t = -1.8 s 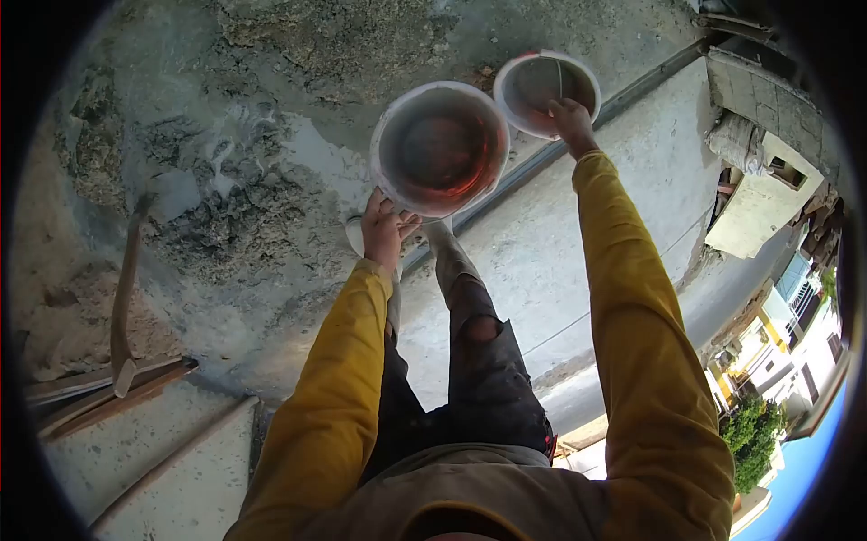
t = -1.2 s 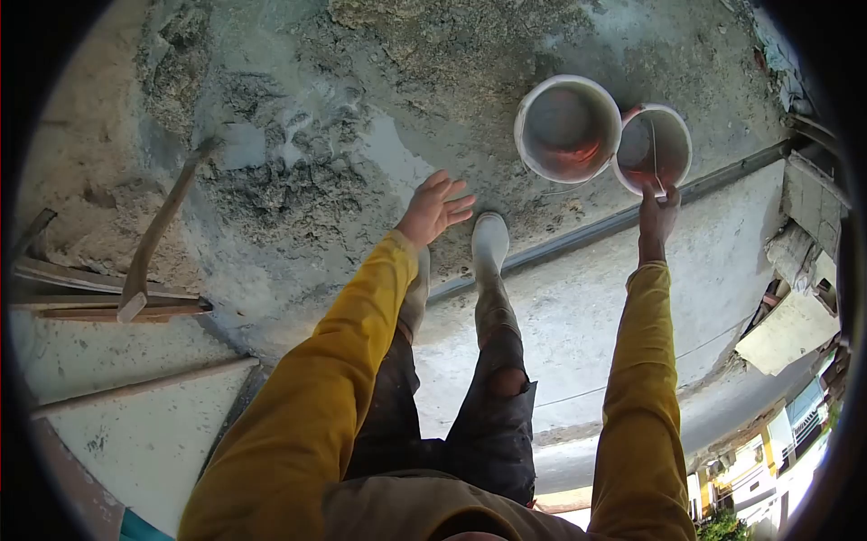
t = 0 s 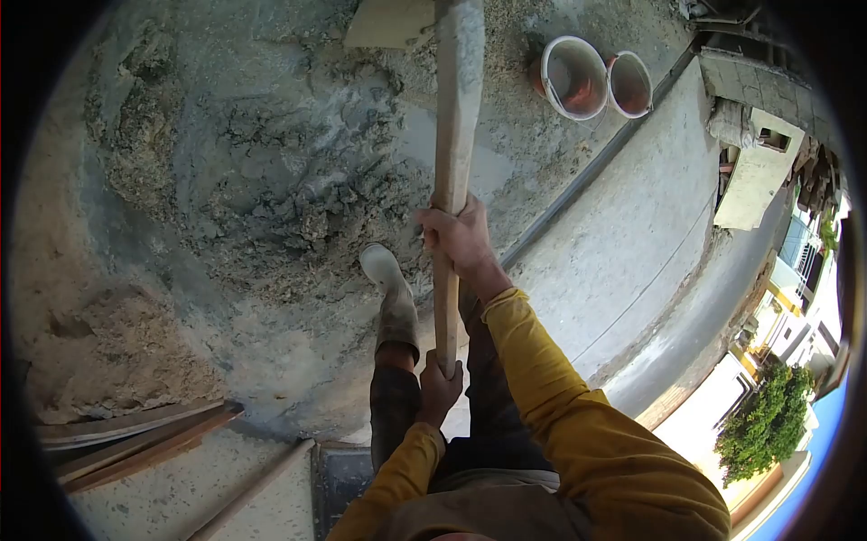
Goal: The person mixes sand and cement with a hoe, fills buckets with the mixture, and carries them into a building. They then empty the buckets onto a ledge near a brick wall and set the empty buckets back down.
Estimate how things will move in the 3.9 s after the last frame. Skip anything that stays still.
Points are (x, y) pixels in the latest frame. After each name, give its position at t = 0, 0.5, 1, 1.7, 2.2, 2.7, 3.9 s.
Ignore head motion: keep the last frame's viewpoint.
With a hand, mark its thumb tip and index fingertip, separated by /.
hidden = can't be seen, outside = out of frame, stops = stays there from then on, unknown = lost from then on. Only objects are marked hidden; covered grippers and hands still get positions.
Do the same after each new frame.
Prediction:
wooden-handled hoe: (454, 156) (411, 132) (446, 243) (337, 222) (240, 299) (156, 192) (202, 271)
left hand: (460, 362)/(444, 355) (367, 327)/(357, 314) (333, 402)/(328, 392) (236, 249)/(240, 244) (192, 413)/(189, 409) (205, 320)/(205, 314) (319, 446)/(310, 440)
right hand: (423, 213)/(435, 212) (389, 135)/(392, 142) (416, 263)/(417, 264) (388, 195)/(384, 197) (212, 310)/(218, 313) (184, 139)/(188, 140) (249, 281)/(258, 263)

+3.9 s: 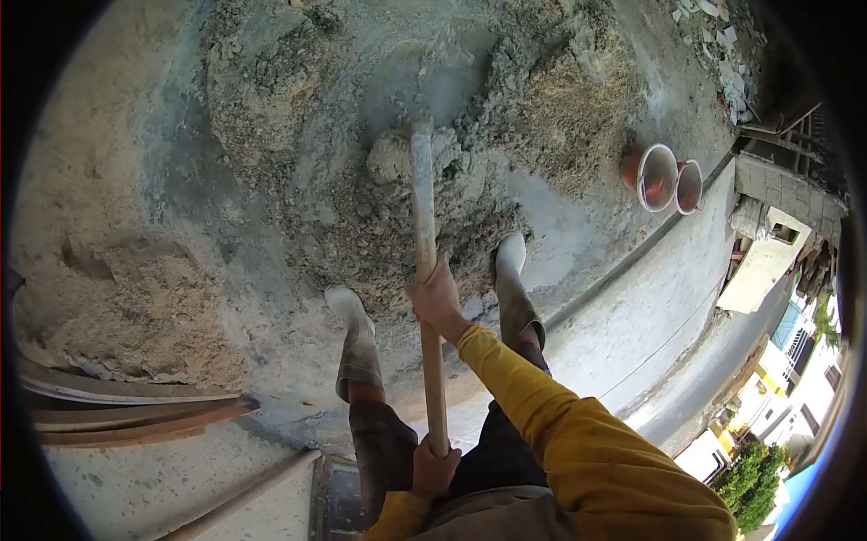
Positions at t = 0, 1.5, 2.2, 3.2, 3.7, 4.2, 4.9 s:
wooden-handled hoe: (427, 264) (429, 284) (517, 286) (401, 337) (454, 188) (420, 241) (343, 275)
left hand: (459, 452)/(447, 448) (340, 414)/(334, 400) (443, 302)/(451, 296) (318, 518)/(312, 511) (450, 376)/(442, 370) (464, 440)/(456, 433) (509, 394)/(499, 399)
right hand: (417, 286)/(429, 271) (417, 269)/(416, 277) (537, 266)/(535, 269) (376, 331)/(379, 340) (435, 150)/(444, 159) (392, 235)/(401, 243) (310, 277)/(316, 264)

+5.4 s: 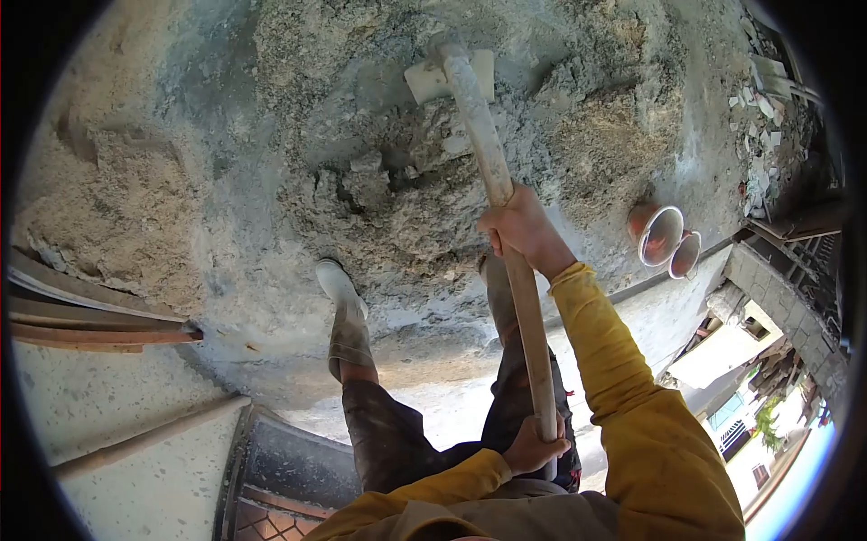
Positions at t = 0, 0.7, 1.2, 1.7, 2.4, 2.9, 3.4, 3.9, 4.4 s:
wooden-handled hoe: (508, 230) (534, 141) (477, 229) (536, 287) (380, 294) (427, 319) (485, 232) (533, 336) (507, 285)
left hand: (568, 441)/(555, 437) (459, 316)/(453, 301) (411, 405)/(400, 391) (384, 342)/(387, 333) (247, 368)/(249, 362) (324, 479)/(318, 465) (419, 384)/(414, 376) (408, 488)/(404, 469) (401, 325)/(412, 298)
right hand: (482, 217)/(490, 216) (527, 114)/(529, 122) (463, 225)/(473, 227) (532, 272)/(531, 276) (386, 269)/(390, 273) (410, 311)/(417, 311) (488, 193)/(490, 197) (529, 331)/(531, 330) (529, 260)/(528, 261)

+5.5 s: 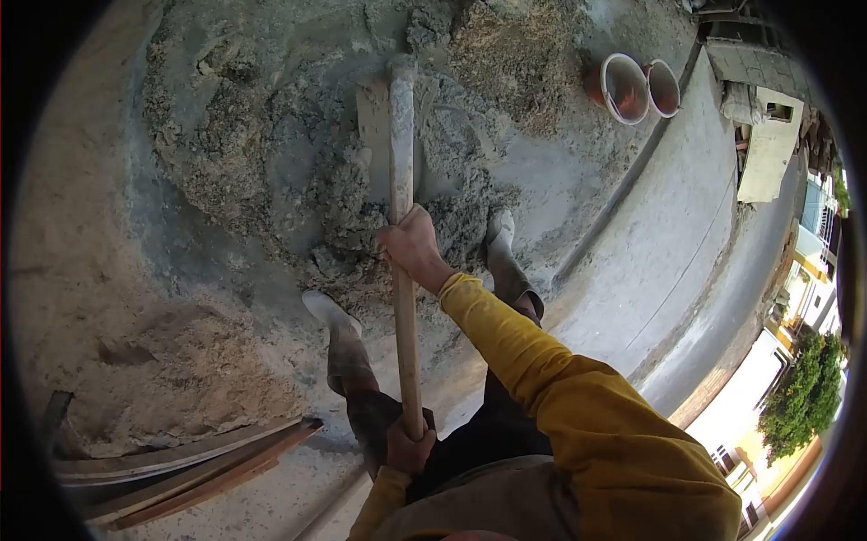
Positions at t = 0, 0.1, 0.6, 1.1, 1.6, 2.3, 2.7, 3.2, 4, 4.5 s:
wooden-handled hoe: (402, 230) (395, 193) (439, 286) (399, 268) (403, 218) (483, 285) (404, 262) (387, 345) (351, 216) (371, 203)
left hand: (432, 431)/(423, 428) (426, 385)/(416, 385) (441, 484)/(430, 476) (320, 368)/(314, 358) (331, 371)/(323, 358) (383, 415)/(381, 404) (305, 330)/(307, 318) (320, 491)/(315, 480) (385, 397)/(380, 391) (419, 395)/(412, 389)
right hand: (385, 231)/(392, 233) (376, 180)/(388, 174) (423, 291)/(431, 283) (418, 228)/(417, 231) (387, 202)/(397, 202) (474, 269)/(476, 271) (433, 226)/(432, 231) (362, 353)/(373, 347) (336, 202)/(342, 209) (347, 183)/(355, 190)

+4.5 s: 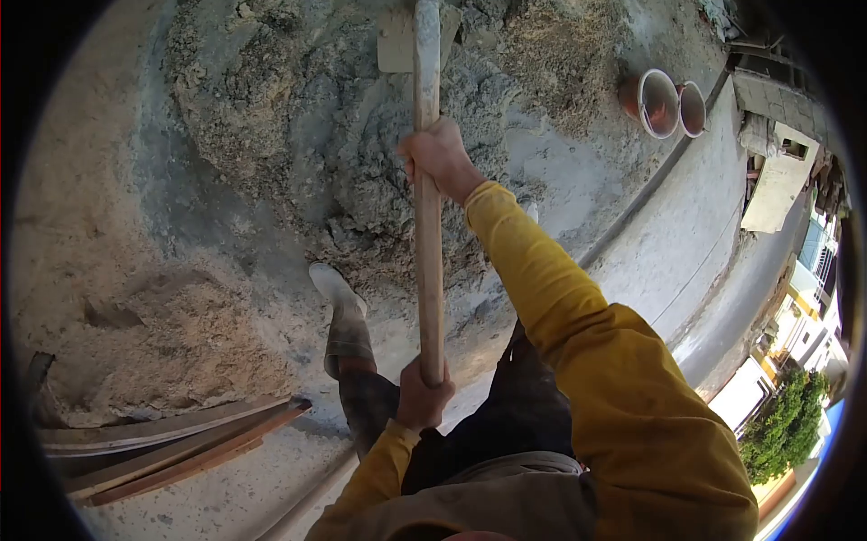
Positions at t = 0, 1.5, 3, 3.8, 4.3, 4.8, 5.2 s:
orange bucket with white rim: (653, 103) (653, 103) (653, 103) (648, 143) (595, 189) stops
wooden-handled hoe: (428, 169) (427, 295) (484, 164) (482, 155) (499, 162) (435, 244) (449, 261)
left hand: (451, 382)/(444, 375) (378, 495)/(373, 484) (539, 325)/(507, 340) (550, 307)/(491, 319) (573, 306)/(490, 306) (443, 448)/(416, 398) (347, 406)/(343, 398)
right hand: (402, 145)/(410, 153) (406, 295)/(414, 299) (652, 140)/(643, 146) (686, 145)/(670, 145) (639, 208)/(635, 210) (420, 157)/(420, 171) (435, 260)/(443, 249)

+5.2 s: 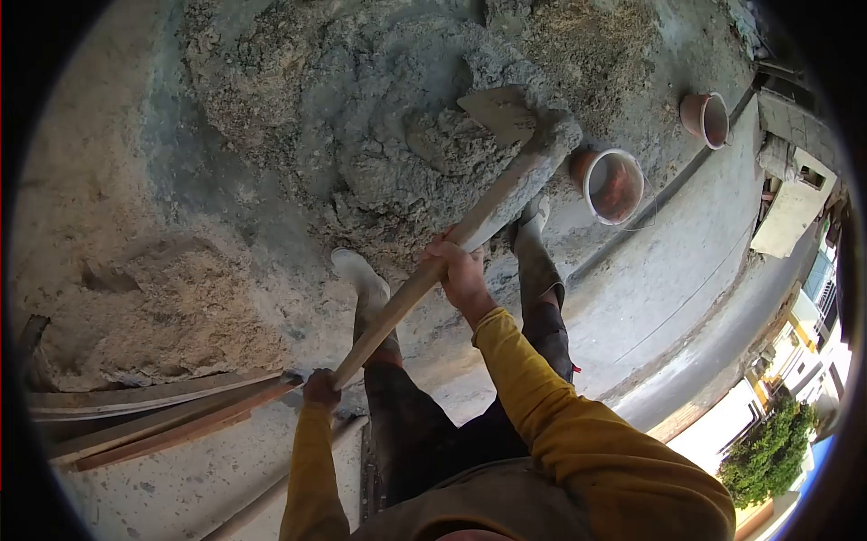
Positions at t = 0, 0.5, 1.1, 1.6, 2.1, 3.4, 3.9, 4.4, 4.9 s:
wooden-handled hoe: (454, 246) (478, 251) (723, 308) (661, 265) (589, 263) (670, 296) (608, 275) (503, 251) (554, 175)
left hand: (336, 386)/(333, 378) (441, 456)/(412, 400) unknown
right hand: (439, 243)/(448, 232) (480, 169)/(478, 172) (641, 202)/(642, 208) (665, 221)/(662, 223) (605, 246)/(604, 245) (678, 229)/(677, 228) (635, 257)/(632, 256) (571, 249)/(551, 228) (633, 237)/(627, 237)

